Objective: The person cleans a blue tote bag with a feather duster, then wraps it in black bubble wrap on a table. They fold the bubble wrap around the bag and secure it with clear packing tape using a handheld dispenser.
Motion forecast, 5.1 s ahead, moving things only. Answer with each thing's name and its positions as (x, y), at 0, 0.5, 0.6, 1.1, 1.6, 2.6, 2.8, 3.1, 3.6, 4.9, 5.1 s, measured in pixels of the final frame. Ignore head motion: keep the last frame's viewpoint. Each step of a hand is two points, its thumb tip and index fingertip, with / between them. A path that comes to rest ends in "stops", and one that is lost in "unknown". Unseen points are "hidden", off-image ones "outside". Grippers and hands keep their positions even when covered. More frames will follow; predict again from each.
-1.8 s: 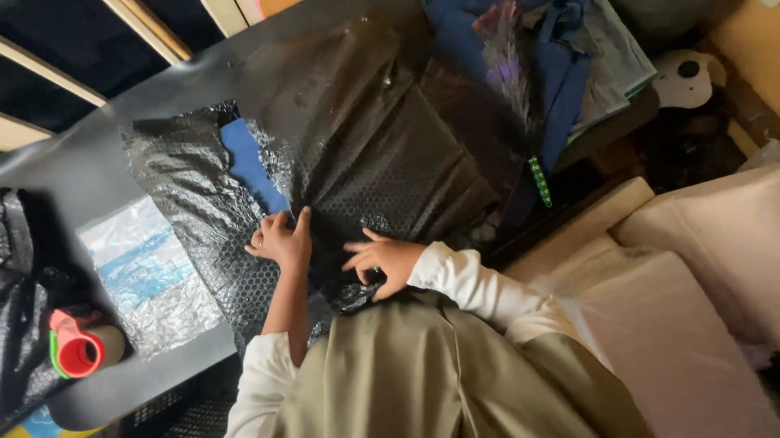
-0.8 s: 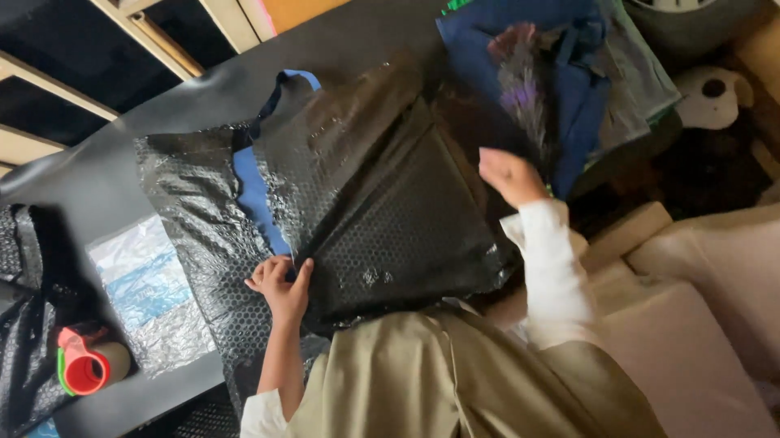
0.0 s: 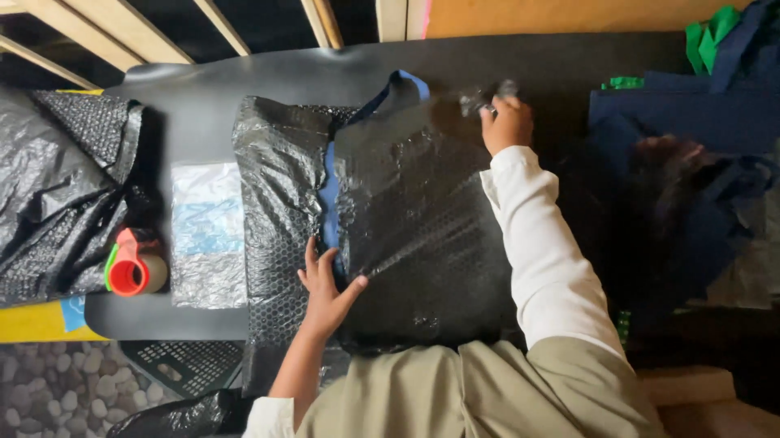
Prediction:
black bubble wrap sheet: (384, 219) (378, 230) (374, 233) (362, 239) (358, 247) (372, 257) (373, 267) (366, 286) (361, 290) (372, 281) (375, 279)
blue tote bag: (330, 201) (330, 201) (330, 201) (330, 201) (330, 201) (330, 201) (330, 201) (330, 201) (330, 201) (319, 226) (321, 222)
left hand: (369, 279)/(339, 251) (333, 248)/(313, 202) (335, 248)/(315, 204) (339, 249)/(321, 204) (328, 234)/(321, 202) (329, 235)/(316, 201) (323, 253)/(301, 221) (356, 314)/(318, 255) (354, 317)/(315, 257) (351, 315)/(316, 253) (353, 313)/(319, 251)
right hand: (482, 112)/(493, 101) (359, 230)/(353, 218) (357, 223)/(349, 212) (339, 228)/(336, 218) (335, 229)/(329, 200) (331, 228)/(320, 198) (334, 226)/(322, 198) (334, 229)/(321, 200) (332, 228)/(320, 200) (501, 303)/(545, 277) (499, 295)/(546, 280)

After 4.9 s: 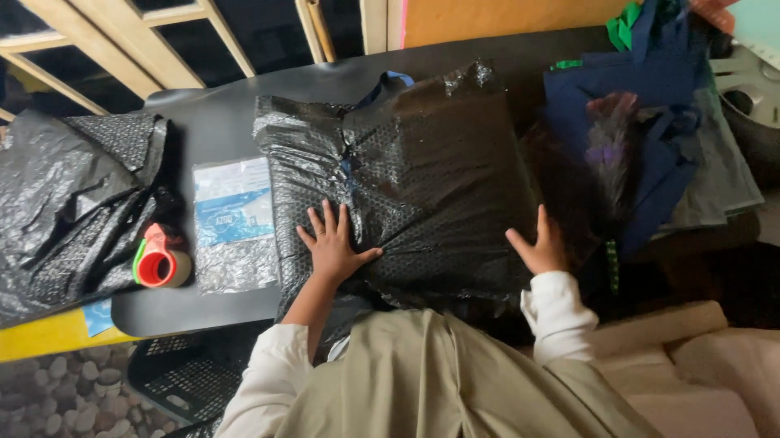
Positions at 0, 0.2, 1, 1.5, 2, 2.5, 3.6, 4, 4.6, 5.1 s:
black bubble wrap sheet: (402, 195) (403, 193) (410, 179) (417, 184) (445, 163) (419, 161) stops
blue tote bag: (347, 170) (345, 167) (346, 151) (346, 158) (390, 129) (385, 137) stops
orange tape dispenser: (160, 260) (160, 260) (160, 260) (160, 260) (160, 260) (160, 260) (269, 271) (292, 259) (312, 252) (315, 257)
left hand: (381, 255)/(343, 205) (382, 255)/(346, 204) (387, 228)/(346, 190) (310, 256)/(282, 252) (350, 219)/(319, 206) (217, 250)/(177, 247) (284, 298)/(233, 256) (310, 284)/(269, 243) (328, 279)/(312, 286) (322, 277)/(307, 289)
right hand: (509, 234)/(541, 208) (506, 230)/(543, 208) (508, 204)/(543, 180) (525, 190)/(535, 179) (545, 180)/(569, 170) (509, 210)/(527, 188) (272, 258)/(264, 221) (303, 234)/(306, 227) (333, 228)/(338, 230) (331, 246)/(338, 241)

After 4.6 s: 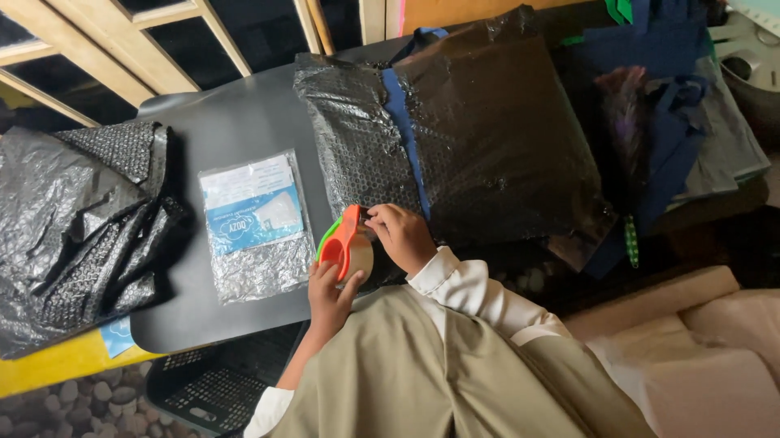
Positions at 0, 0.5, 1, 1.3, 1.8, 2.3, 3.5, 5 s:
orange tape dispenser: (347, 247) (351, 252) (366, 255) (365, 267) (367, 280) (307, 297) (232, 278) (232, 278)
clear tape strip: hidden hidden hidden (411, 244) (401, 234) (377, 255) (434, 115) (422, 106)
left hand: (363, 273)/(347, 282) (357, 272)/(341, 285) (371, 292)/(345, 286) (369, 298)/(346, 299) (354, 316)/(341, 315) (308, 345)/(307, 327) (389, 166)/(373, 127) (411, 159)/(411, 131)
right hand: (369, 221)/(374, 222) (369, 239)/(376, 234) (394, 254)/(401, 250) (427, 231)/(434, 226) (397, 224)/(401, 222) (381, 250)/(387, 249) (426, 122)/(450, 79) (420, 125)/(425, 110)

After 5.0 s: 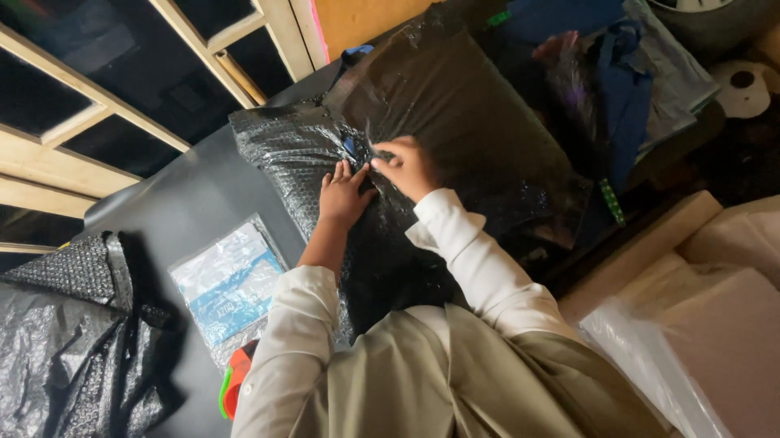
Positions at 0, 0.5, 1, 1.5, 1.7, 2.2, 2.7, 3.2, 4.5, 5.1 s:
clear tape strip: (370, 144) (372, 181) (366, 162) (361, 176) (364, 194) (359, 186) (372, 170) (367, 173) (360, 178) (319, 186)
left hand: (377, 192)/(368, 164) (373, 193)/(366, 165) (375, 192)/(368, 167) (374, 192)/(367, 167) (370, 189)/(368, 164) (370, 196)/(368, 165) (374, 192)/(368, 166) (373, 183)/(367, 164) (350, 183)/(350, 170) (325, 259)/(315, 241)
right hand: (375, 162)/(375, 146) (376, 177)/(378, 173) (370, 163)/(371, 157) (366, 174)/(366, 173) (368, 214)/(369, 215) (364, 192)/(366, 184) (374, 173)/(378, 167) (370, 181)/(373, 174) (369, 182)/(367, 171) (477, 173)/(476, 155)

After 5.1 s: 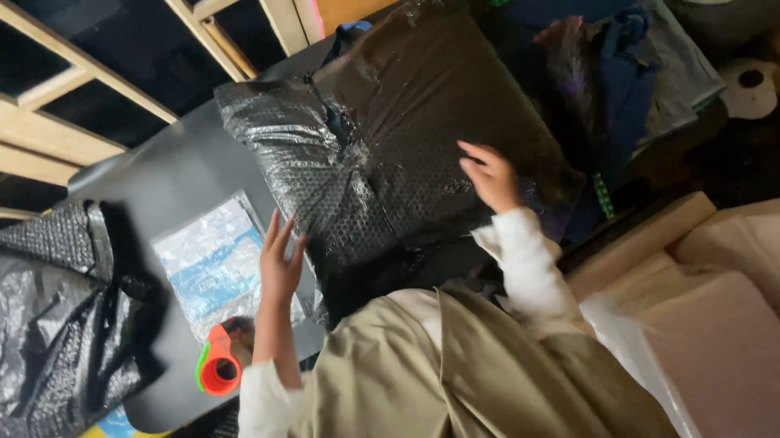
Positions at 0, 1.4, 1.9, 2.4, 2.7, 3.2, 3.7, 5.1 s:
black bubble wrap sheet: (392, 148) (356, 152) (374, 136) stops
blue tote bag: (335, 122) (288, 127) (279, 134) stops
orange tape dispenser: (224, 358) (227, 359) (237, 351) (282, 363) (303, 355) (319, 359) (334, 348) (307, 360)
left hand: (303, 237)/(293, 218) (249, 317)/(205, 317) (249, 377)/(185, 371) (259, 415)/(239, 370) (290, 409)/(264, 369) (315, 405)/(278, 373) (348, 382)/(295, 364) (310, 377)/(314, 394)
right hand: (462, 158)/(462, 139) (488, 185)/(515, 153) (342, 293)/(325, 259) (254, 389)/(231, 344) (273, 374)/(253, 339) (292, 367)/(273, 340) (304, 353)/(290, 344) (285, 351)/(292, 340)

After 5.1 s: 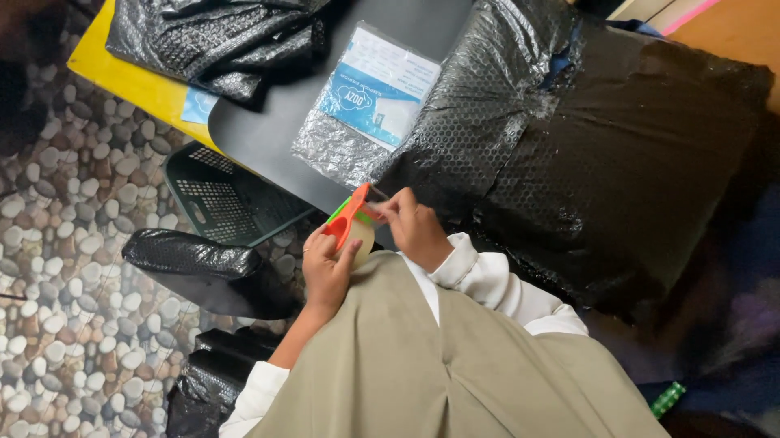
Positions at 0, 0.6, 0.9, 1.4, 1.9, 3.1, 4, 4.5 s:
orange tape dispenser: (351, 226) (366, 235) (362, 244) (359, 249) (324, 246) (185, 242) (160, 228) (169, 213)
clear tape strip: hidden (399, 217) (412, 216) (411, 207) (370, 199) (240, 175) (187, 161) (187, 161)
left hand: (357, 243)/(342, 254) (381, 267)/(349, 266) (358, 260)/(334, 270) (350, 270)/(331, 278) (321, 266)/(300, 281) (181, 271)/(179, 286) (154, 250)/(163, 259) (175, 236)/(177, 247)
right hand: (380, 210)/(389, 209) (404, 213)/(414, 212) (425, 201)/(440, 203) (424, 190)/(438, 192) (382, 180)/(398, 180) (240, 158)/(256, 157) (184, 135)/(202, 132) (180, 182)/(179, 178)

